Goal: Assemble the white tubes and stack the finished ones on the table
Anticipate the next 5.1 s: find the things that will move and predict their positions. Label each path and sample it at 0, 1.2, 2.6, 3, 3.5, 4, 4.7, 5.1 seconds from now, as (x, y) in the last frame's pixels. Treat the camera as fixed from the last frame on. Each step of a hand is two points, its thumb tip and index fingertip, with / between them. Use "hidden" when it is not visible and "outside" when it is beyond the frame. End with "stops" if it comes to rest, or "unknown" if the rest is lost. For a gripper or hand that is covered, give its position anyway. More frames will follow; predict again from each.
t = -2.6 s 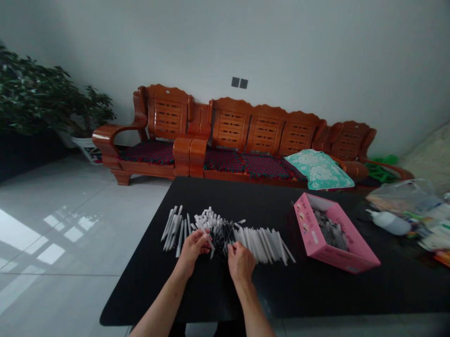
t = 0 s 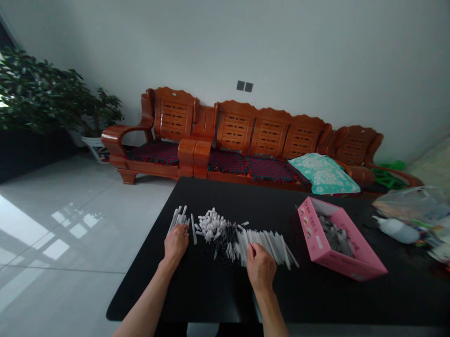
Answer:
white pen tube: hidden (213, 237) (208, 229) (206, 229) (204, 225) (206, 228) stops
left hand: (187, 233)/(190, 229) (201, 221)/(201, 223) (210, 224)/(212, 229) (209, 224)/(210, 229) stops
right hand: (251, 245)/(248, 252) (232, 241)/(223, 251) (219, 242)/(213, 254) (216, 242)/(211, 255) (218, 240)/(207, 252) (215, 245)/(211, 255) (211, 249)/(211, 262) (215, 243)/(207, 254)

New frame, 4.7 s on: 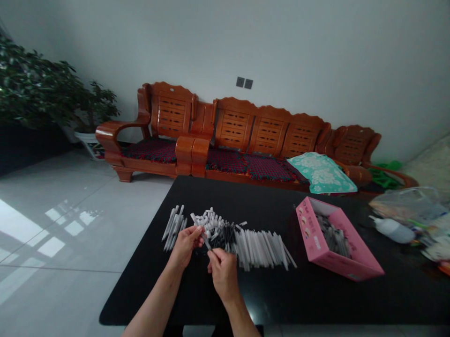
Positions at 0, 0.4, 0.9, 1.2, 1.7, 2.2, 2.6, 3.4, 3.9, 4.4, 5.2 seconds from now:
white pen tube: (202, 232) (201, 230) (201, 232) (201, 232) (201, 230) (183, 222) (173, 224) (214, 250) (214, 252) (200, 247) (215, 248)
thin black pen refill: hidden hidden hidden hidden hidden (209, 244) (211, 244) (221, 253) (235, 255) (220, 246) hidden
left hand: (205, 227)/(206, 232) (204, 225)/(205, 230) (204, 227)/(205, 232) (204, 227)/(205, 232) (205, 227)/(205, 232) (189, 221)/(190, 223) (178, 219)/(178, 222) (216, 233)/(213, 243) (221, 237)/(217, 243) (206, 232)/(203, 239) (213, 233)/(217, 231)
right hand: (208, 251)/(208, 264) (213, 245)/(204, 256) (212, 247)/(207, 255) (214, 245)/(204, 257) (214, 246)/(206, 255) (217, 252)/(215, 257) (222, 252)/(220, 258) (222, 256)/(219, 267) (236, 256)/(233, 263) (221, 244)/(219, 248) (218, 257)/(214, 264)

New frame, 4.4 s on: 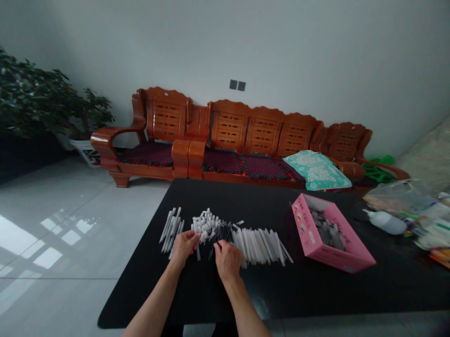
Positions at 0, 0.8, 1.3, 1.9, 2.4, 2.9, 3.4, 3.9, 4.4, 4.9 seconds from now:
white pen tube: (198, 247) (211, 247) (210, 252) (254, 245) hidden hidden hidden hidden hidden hidden
white pen tube: hidden hidden hidden hidden hidden hidden hidden (183, 228) (186, 223) (205, 242)
left hand: (203, 233)/(200, 239) (209, 233)/(213, 231) (210, 234)/(215, 236) (199, 225)/(198, 227) (198, 227)/(198, 225) (195, 228)/(196, 226) (183, 227)/(184, 223) (185, 232)/(182, 233) (185, 228)/(183, 233) (207, 231)/(208, 227)
right hand: (218, 243)/(216, 247) (214, 255)/(211, 263) (215, 250)/(203, 260) (254, 242)/(253, 247) (243, 251)/(240, 244) (238, 252)/(234, 247) (246, 249)/(241, 243) (236, 243)/(234, 237) (230, 242)/(227, 235) (208, 245)/(202, 252)

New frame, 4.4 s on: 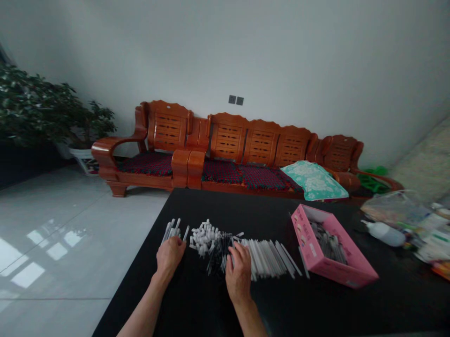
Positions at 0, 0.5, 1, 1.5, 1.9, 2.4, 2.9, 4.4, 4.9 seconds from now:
white pen tube: (186, 235) (205, 255) (207, 261) (208, 246) (203, 247) (201, 248) (200, 247) (192, 240) (192, 241)
left hand: (184, 241)/(182, 247) (208, 244)/(208, 240) (213, 257)/(215, 261) (204, 244)/(209, 242) (206, 245)/(210, 247) (206, 244)/(207, 249) (205, 243)/(206, 249) (197, 236)/(197, 242) (198, 239)/(199, 242)
right hand: (231, 255)/(227, 248) (209, 260)/(202, 267) (222, 246)/(218, 250) (223, 250)/(221, 254) (220, 253)/(214, 267) (213, 257)/(212, 270) (212, 259)/(211, 267) (216, 255)/(216, 262) (219, 260)/(217, 256)

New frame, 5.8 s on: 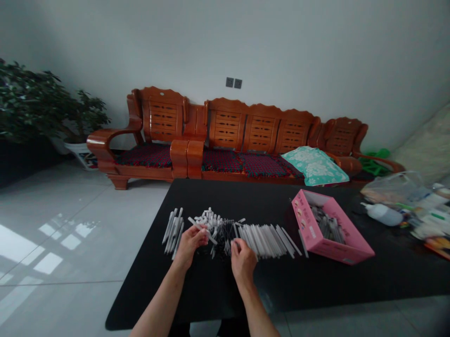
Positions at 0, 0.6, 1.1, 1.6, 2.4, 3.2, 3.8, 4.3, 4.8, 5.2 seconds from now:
white pen tube: (202, 230) (218, 247) (213, 239) (252, 238) hidden hidden hidden hidden hidden hidden
white pen tube: hidden hidden hidden hidden hidden (214, 227) (205, 226) stops
left hand: (207, 230)/(207, 228) (211, 228)/(216, 228) (198, 219)/(200, 222) (208, 226)/(205, 227) (182, 236)/(182, 236) (209, 227)/(213, 223) (207, 223)/(209, 224) stops
right hand: (233, 241)/(230, 243) (220, 241)/(210, 249) (217, 244)/(215, 252) (249, 237)/(249, 239) (239, 237)/(238, 240) (228, 226)/(228, 228) (221, 231)/(216, 243) (216, 234)/(214, 243) stops

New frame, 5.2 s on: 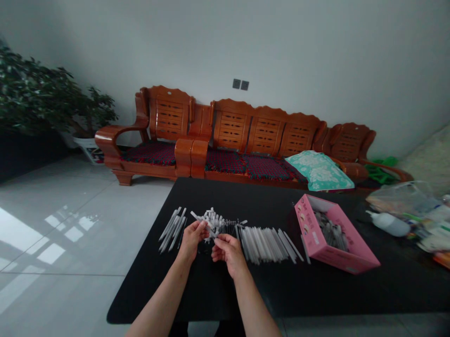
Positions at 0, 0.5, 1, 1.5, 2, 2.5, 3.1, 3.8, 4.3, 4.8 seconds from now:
white pen tube: (205, 227) (205, 227) (192, 222) (203, 226) (203, 226) (176, 217) (217, 240) (213, 241) (258, 240) (258, 242)
thin black pen refill: hidden hidden (218, 245) (214, 239) (215, 240) (234, 235) hidden hidden hidden hidden
left hand: (207, 223)/(208, 225) (206, 223)/(207, 226) (198, 221)/(198, 222) (206, 224)/(207, 225) (206, 223)/(207, 225) (183, 213)/(183, 215) (217, 229)/(220, 231) (193, 213)/(195, 216) (208, 224)/(205, 224) (195, 225)/(194, 223)
right hand: (216, 237)/(215, 241) (217, 237)/(213, 246) (221, 244)/(220, 244) (217, 234)/(213, 246) (216, 239)/(213, 246) (241, 243)/(238, 249) (220, 238)/(214, 247) (217, 248)/(215, 258) (256, 240)/(255, 241) (255, 238)/(256, 240)

